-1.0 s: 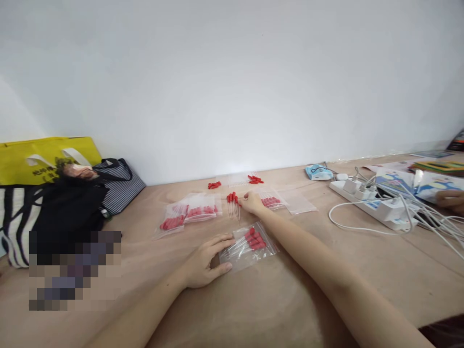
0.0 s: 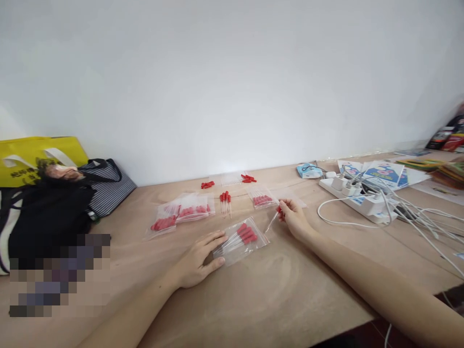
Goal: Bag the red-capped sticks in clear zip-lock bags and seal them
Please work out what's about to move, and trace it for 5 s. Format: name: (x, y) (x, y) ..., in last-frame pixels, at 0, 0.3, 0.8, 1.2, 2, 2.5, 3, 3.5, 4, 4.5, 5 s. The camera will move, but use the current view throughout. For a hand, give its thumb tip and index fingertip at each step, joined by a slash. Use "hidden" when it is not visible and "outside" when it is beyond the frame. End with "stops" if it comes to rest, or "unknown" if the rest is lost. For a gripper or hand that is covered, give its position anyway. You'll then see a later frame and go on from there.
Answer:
red-capped stick: (273, 218) (272, 218) (274, 219) (273, 218) (272, 222) (270, 219) (269, 220) (269, 220) (262, 224) (250, 235) hidden
right hand: (279, 202)/(280, 204) (279, 202)/(281, 204) (281, 204)/(283, 206) (282, 203)/(284, 205) (278, 206)/(280, 208) (278, 204)/(280, 207) (277, 206)/(280, 207) (277, 206)/(279, 207) (271, 212)/(274, 212) (258, 227)/(261, 227) (255, 236)/(257, 233)

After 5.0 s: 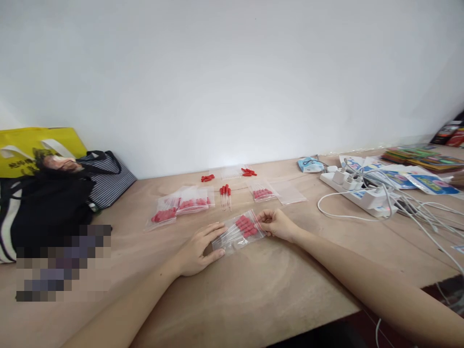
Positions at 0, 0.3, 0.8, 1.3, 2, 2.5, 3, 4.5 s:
clear zip-lock bag: (239, 232) (238, 233) (240, 234) (242, 235) (258, 194) (258, 190) stops
clear zip-lock bag: (289, 192) (289, 192) (289, 192) (289, 192) (289, 192) (289, 192) hidden (224, 242)
right hand: (254, 228)/(256, 225) (255, 229)/(253, 228) (253, 218)/(259, 227) (253, 222)/(261, 223) (270, 187)/(277, 183) (267, 191)/(277, 185) unknown

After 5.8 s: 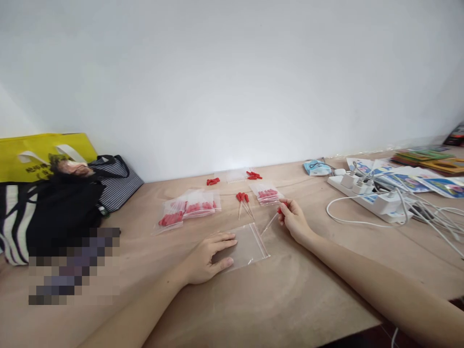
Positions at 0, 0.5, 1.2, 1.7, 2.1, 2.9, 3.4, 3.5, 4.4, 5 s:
red-capped stick: (273, 219) (266, 221) (246, 243) stops
red-capped stick: hidden hidden hidden hidden hidden hidden (246, 201) (251, 198) (271, 216) (251, 234)
left hand: (233, 261)/(239, 243) (233, 261)/(239, 240) (235, 262)/(242, 241) (229, 258)/(237, 247) (227, 263)/(234, 247) (228, 262)/(236, 246) (228, 265)/(236, 247) (228, 264)/(236, 246) (227, 261)/(234, 236) (227, 260)/(233, 234)
right hand: (279, 203)/(280, 202) (275, 207)/(276, 206) (256, 239)/(257, 236) (260, 244)/(256, 240) (258, 246)/(259, 242) (258, 208)/(258, 212) (243, 204)/(244, 202) (246, 204)/(250, 201) (270, 211)/(278, 208) (259, 230)/(257, 233)

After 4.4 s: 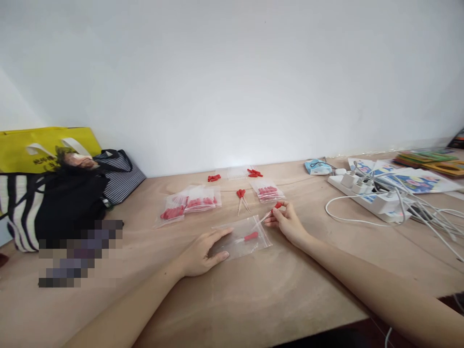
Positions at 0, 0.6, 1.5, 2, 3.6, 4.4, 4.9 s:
red-capped stick: (270, 213) (250, 229) (242, 234) (241, 235) hidden hidden hidden
red-capped stick: (240, 200) (240, 200) (240, 200) (242, 195) (244, 232) hidden hidden
red-capped stick: hidden hidden hidden hidden (243, 198) (241, 194) (277, 198)
right hand: (270, 207)/(277, 205) (258, 225)/(256, 228) (255, 205)/(253, 205) (238, 192)/(238, 191) (253, 227)/(254, 233) (240, 197)/(240, 197) (272, 199)/(283, 181)

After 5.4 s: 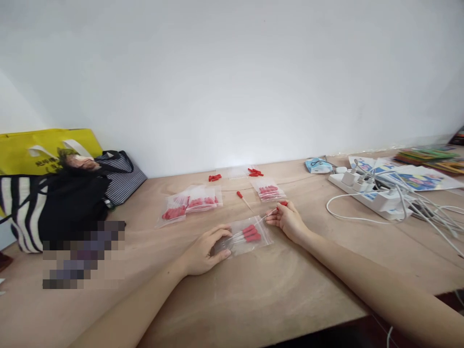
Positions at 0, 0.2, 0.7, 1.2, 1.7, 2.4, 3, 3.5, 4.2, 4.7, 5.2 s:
red-capped stick: (274, 209) (269, 213) (263, 217) (248, 227) (244, 229) (244, 228) (246, 228) (246, 229) hidden hidden hidden
red-capped stick: (243, 198) (243, 198) (243, 198) (243, 198) (243, 198) (250, 192) (274, 204) (272, 209) (251, 222) hidden hidden
left hand: (229, 251)/(233, 239) (229, 252)/(233, 238) (229, 252)/(235, 232) (229, 252)/(235, 231) (229, 252)/(236, 234) (228, 252)/(232, 239) (227, 251)/(232, 226) (228, 251)/(232, 227) (229, 250)/(234, 227) stops
right hand: (276, 205)/(279, 204) (277, 202)/(278, 203) (269, 210)/(274, 208) (257, 221)/(259, 219) (263, 213)/(261, 216) (249, 190)/(246, 180) (275, 200)/(280, 197) (274, 207)/(278, 204) (257, 219)/(259, 214) (250, 220)/(249, 225) (262, 244)/(254, 228)

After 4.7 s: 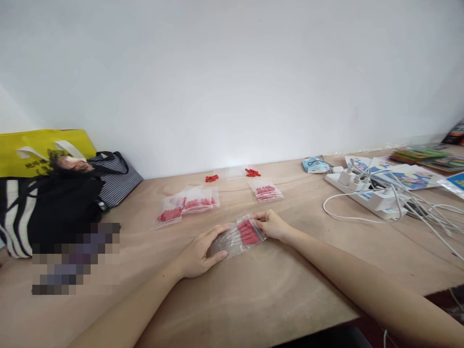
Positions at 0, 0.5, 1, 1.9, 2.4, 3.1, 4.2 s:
clear zip-lock bag: (240, 236) (240, 237) (251, 220) (239, 210) (240, 210) (237, 207) (236, 208)
left hand: (225, 252)/(230, 228) (223, 251)/(231, 232) (232, 216)/(239, 211) (231, 228)/(230, 232) (226, 227)/(230, 226) (226, 220)/(229, 222) (230, 220)/(231, 222)
right hand: (247, 221)/(246, 226) (258, 246)/(251, 229) (271, 231)/(269, 217) (242, 221)/(246, 216) (260, 224)/(259, 224) (253, 217)/(257, 220) (248, 220)/(247, 219)

